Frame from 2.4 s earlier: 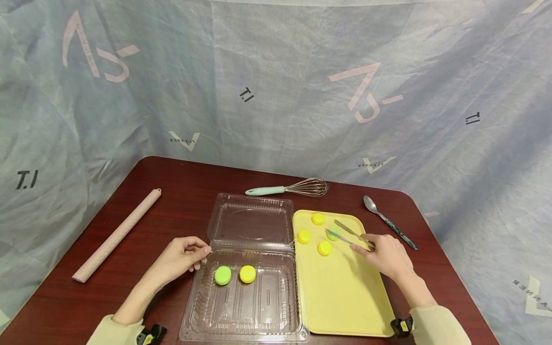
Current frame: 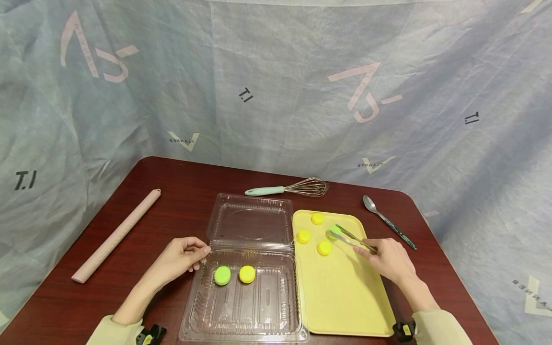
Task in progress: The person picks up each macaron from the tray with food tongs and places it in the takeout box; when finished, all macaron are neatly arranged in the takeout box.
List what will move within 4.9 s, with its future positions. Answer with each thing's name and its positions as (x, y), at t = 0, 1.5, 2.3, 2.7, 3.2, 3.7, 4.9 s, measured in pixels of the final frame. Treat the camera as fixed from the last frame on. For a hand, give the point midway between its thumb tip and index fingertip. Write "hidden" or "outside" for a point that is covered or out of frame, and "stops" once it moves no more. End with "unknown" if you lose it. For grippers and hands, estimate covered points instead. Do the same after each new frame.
metal food tongs: (353, 241) (326, 236) (282, 252) (267, 271) (255, 284) (246, 292) (241, 299)
green macaron: (334, 233) (302, 228) (259, 251) (243, 270) (230, 285) (223, 296) (220, 304)
right hand: (360, 245) (331, 243) (293, 258) (278, 273) (265, 285) (261, 299) (254, 299)

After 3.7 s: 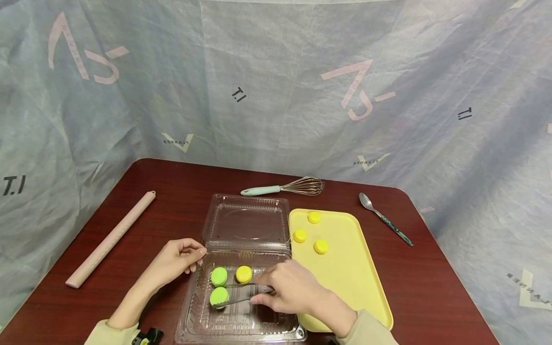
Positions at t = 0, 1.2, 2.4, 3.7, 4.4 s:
metal food tongs: (242, 292) (238, 299) (276, 258) (335, 241) (341, 244)
right hand: (258, 299) (250, 300) (289, 265) (344, 245) (350, 249)

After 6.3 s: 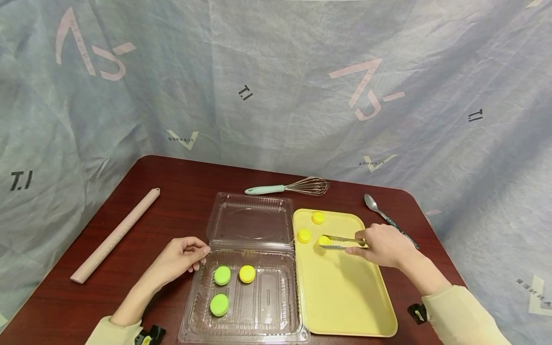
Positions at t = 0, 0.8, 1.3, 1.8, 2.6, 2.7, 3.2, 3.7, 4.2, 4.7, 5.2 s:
metal food tongs: (345, 243) (332, 239) (312, 243) (288, 260) (270, 289) (270, 290) (268, 297) (267, 297) (267, 293) (277, 272) (309, 241)
yellow macaron: (324, 241) (310, 238) (290, 244) (268, 263) (249, 296) (248, 298) (247, 303) stops
right hand: (359, 252) (350, 247) (329, 251) (309, 266) (290, 292) (289, 293) (287, 298) (285, 299) (280, 293) (288, 275) (308, 245)

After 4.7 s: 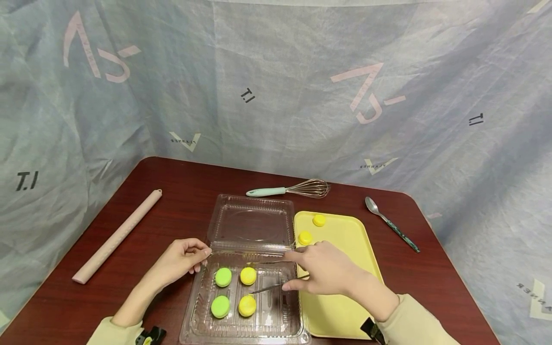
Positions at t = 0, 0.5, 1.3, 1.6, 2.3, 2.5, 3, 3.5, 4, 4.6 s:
metal food tongs: (278, 274) (310, 243) (333, 215) (338, 214) (340, 219) (340, 220) (339, 219) stops
right hand: (289, 277) (309, 247) (340, 219) (345, 217) stops

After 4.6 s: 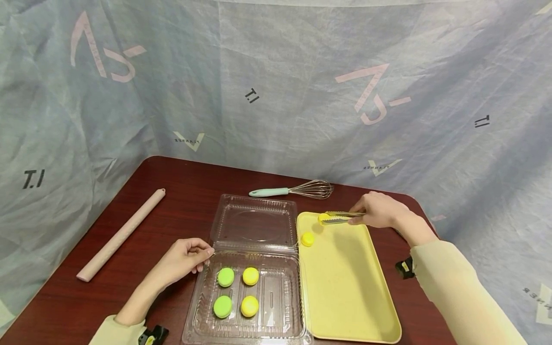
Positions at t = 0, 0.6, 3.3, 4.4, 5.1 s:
metal food tongs: (344, 217) (338, 217) (293, 273) stops
yellow macaron: (324, 218) (315, 219) (276, 278) stops
right hand: (351, 222) (347, 224) (309, 277) stops

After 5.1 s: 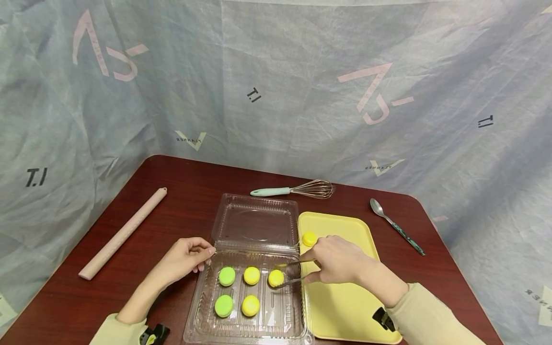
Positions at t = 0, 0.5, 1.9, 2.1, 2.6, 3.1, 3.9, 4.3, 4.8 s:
metal food tongs: (294, 271) (301, 263) (331, 230) (330, 232) (329, 234) (328, 235) (330, 235) (331, 233) (337, 228)
right hand: (307, 277) (313, 266) (338, 233) (337, 234) (336, 236) (336, 236) (337, 237) (339, 236) (344, 233)

